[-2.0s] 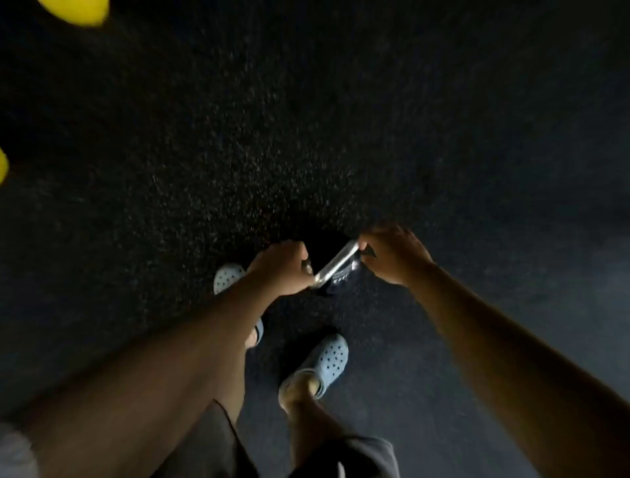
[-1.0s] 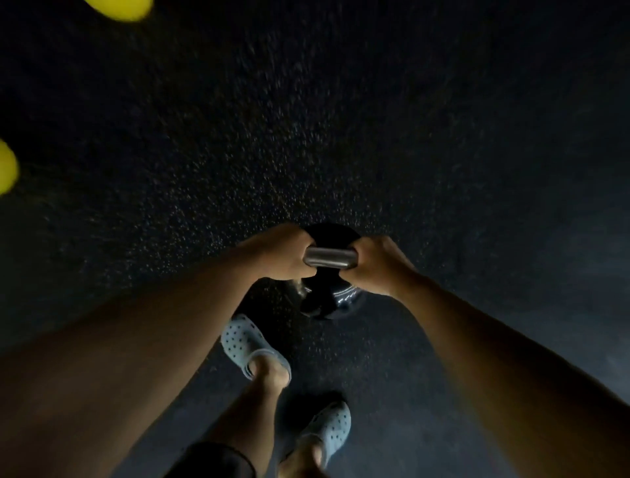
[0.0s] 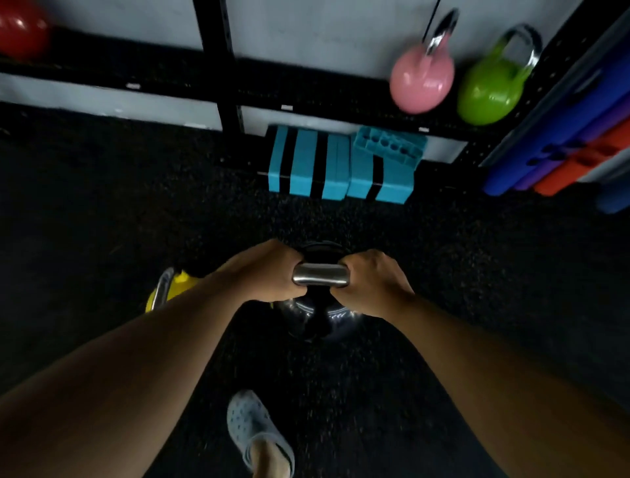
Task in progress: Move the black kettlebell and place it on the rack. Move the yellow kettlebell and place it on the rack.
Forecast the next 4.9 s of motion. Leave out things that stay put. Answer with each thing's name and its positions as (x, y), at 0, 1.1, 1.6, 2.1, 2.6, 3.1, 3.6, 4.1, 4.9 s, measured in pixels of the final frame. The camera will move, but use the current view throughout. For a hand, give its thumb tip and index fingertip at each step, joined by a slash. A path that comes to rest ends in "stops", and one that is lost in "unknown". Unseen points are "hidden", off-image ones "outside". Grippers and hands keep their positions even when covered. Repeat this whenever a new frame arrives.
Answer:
black kettlebell: (320, 296) (298, 57) (285, 47) (287, 51) (287, 49) stops
yellow kettlebell: (172, 291) (172, 291) (172, 291) (172, 291) (172, 291) (172, 291) (172, 291) (185, 306) (174, 249)
left hand: (301, 286)/(297, 286) (287, 27)/(291, 13) (278, 12)/(275, 4) (281, 8)/outside (282, 10)/outside (196, 82)/(189, 79) (126, 263)/(131, 274) (146, 294)/(167, 307) (116, 216)/(123, 233)
right hand: (338, 286)/(343, 286) (305, 27)/(303, 20) (296, 13)/(298, 7) (301, 14)/(303, 6) (294, 8)/outside (214, 49)/(205, 38) (151, 229)/(146, 227) (157, 280)/(173, 277) (131, 199)/(152, 207)

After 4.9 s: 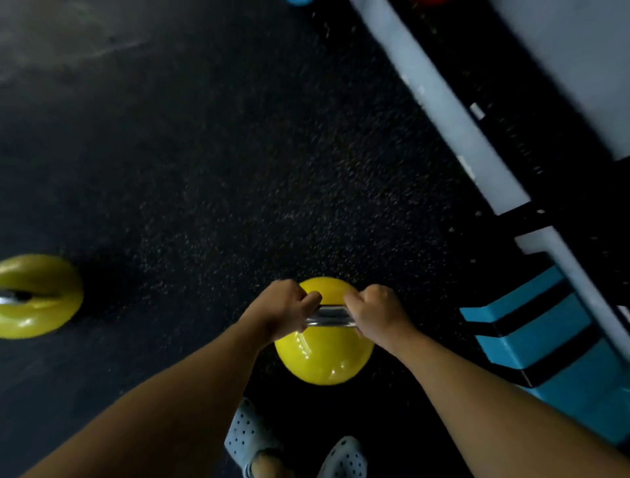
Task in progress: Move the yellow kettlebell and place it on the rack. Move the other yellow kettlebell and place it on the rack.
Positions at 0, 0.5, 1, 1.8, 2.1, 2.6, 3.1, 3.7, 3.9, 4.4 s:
yellow kettlebell: (325, 333) (407, 201) (523, 111) (577, 98) (586, 94) (589, 90) (617, 77) stops
left hand: (318, 291)/(303, 322) (468, 100)/(438, 124) outside outside outside outside outside (74, 29)/(90, 34) outside outside
right hand: (350, 286)/(357, 309) (471, 162)/(492, 155) unknown

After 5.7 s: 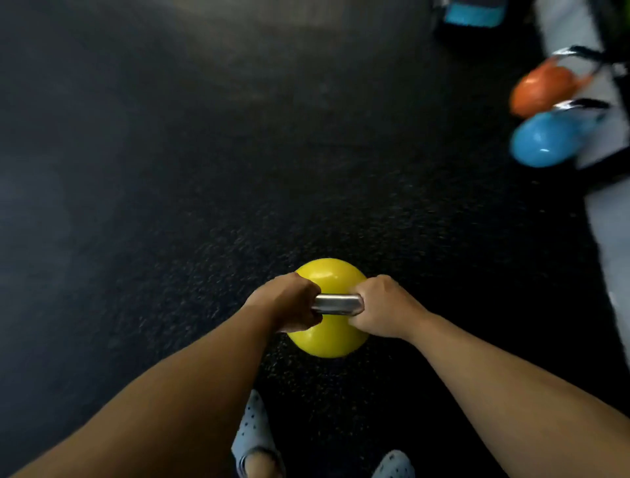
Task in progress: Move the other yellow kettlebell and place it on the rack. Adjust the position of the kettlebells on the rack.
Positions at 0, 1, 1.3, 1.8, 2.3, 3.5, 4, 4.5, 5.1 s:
yellow kettlebell: (329, 307) outside outside outside outside outside stops
left hand: (313, 315)/(312, 312) outside outside outside outside unknown
right hand: (352, 317)/(368, 315) outside outside outside outside unknown

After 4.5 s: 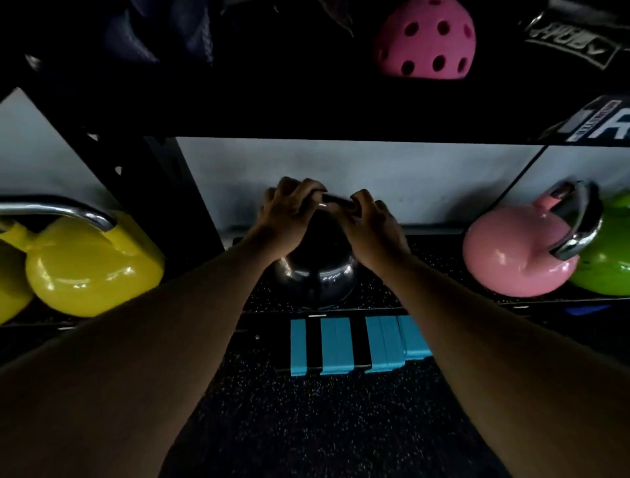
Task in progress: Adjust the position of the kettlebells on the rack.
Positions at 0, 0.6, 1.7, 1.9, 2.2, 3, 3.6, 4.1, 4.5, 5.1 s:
black kettlebell: (315, 258) (318, 258) (308, 260) (309, 260) (309, 258) (309, 259) (309, 260) (298, 249) stops
yellow kettlebell: (91, 261) (91, 261) (91, 261) (91, 261) (91, 261) (91, 261) (91, 261) (91, 261) (91, 261) (74, 264)
left hand: (317, 192)/(324, 189) (314, 188)/(291, 171) (307, 181)/(305, 171) (307, 181)/(304, 170) (306, 181)/(307, 170) (305, 182)/(305, 170) (309, 185)/(307, 178) (215, 277)/(225, 265) (22, 292)/(44, 267) outside
right hand: (330, 205)/(345, 205) (353, 208)/(337, 217) (333, 212)/(330, 195) (334, 211)/(334, 193) (329, 212)/(330, 192) (330, 212)/(332, 191) (323, 207)/(325, 197) (261, 244)/(264, 238) (99, 268)/(106, 262) (22, 206)/(66, 198)

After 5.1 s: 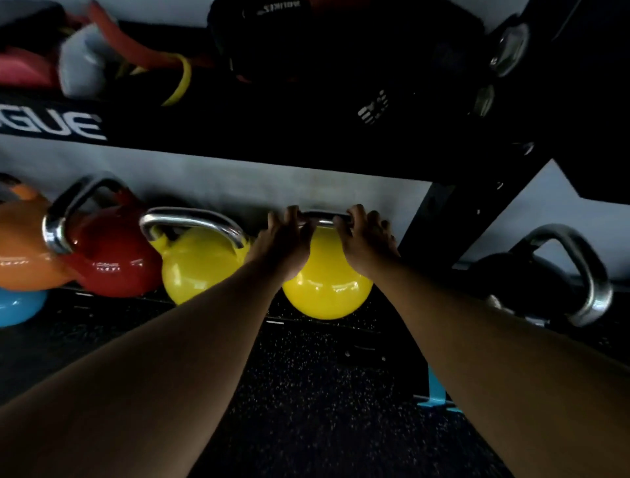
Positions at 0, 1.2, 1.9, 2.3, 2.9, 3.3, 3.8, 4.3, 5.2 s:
yellow kettlebell: (327, 271) (325, 270) (325, 271) (324, 272) (326, 270) (322, 266) (316, 263) stops
yellow kettlebell: (202, 262) (202, 262) (202, 262) (202, 262) (202, 262) (202, 262) (202, 262) (239, 275) (243, 269)
left hand: (314, 224)/(304, 212) (335, 193)/(324, 187) (335, 189)/(337, 190) (335, 191)/(339, 192) (333, 193)/(342, 190) (334, 200)/(331, 193) (222, 200)/(225, 191) (166, 211)/(163, 200) (186, 191)/(189, 182)
right hand: (337, 223)/(350, 218) (334, 230)/(349, 213) (333, 238)/(350, 215) (331, 243)/(347, 217) (328, 238)/(339, 216) (330, 230)/(343, 215) (255, 214)/(267, 194) (172, 216)/(208, 211) (203, 220)/(202, 222)

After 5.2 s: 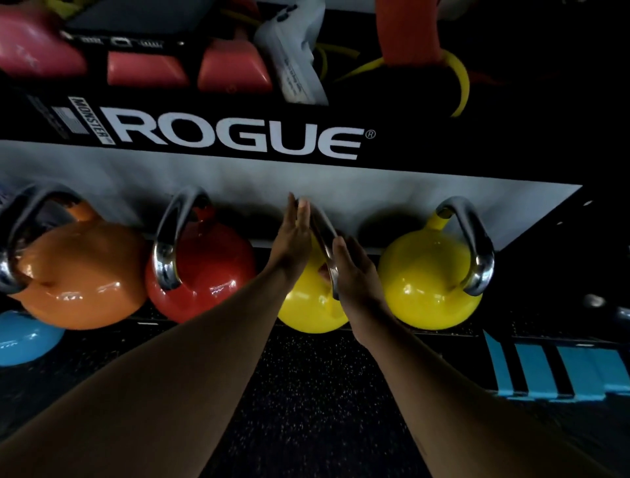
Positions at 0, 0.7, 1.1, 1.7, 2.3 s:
left hand: (304, 205)/(292, 193) (315, 192)/(324, 185) stops
right hand: (340, 238)/(327, 240) (327, 233)/(326, 215) stops

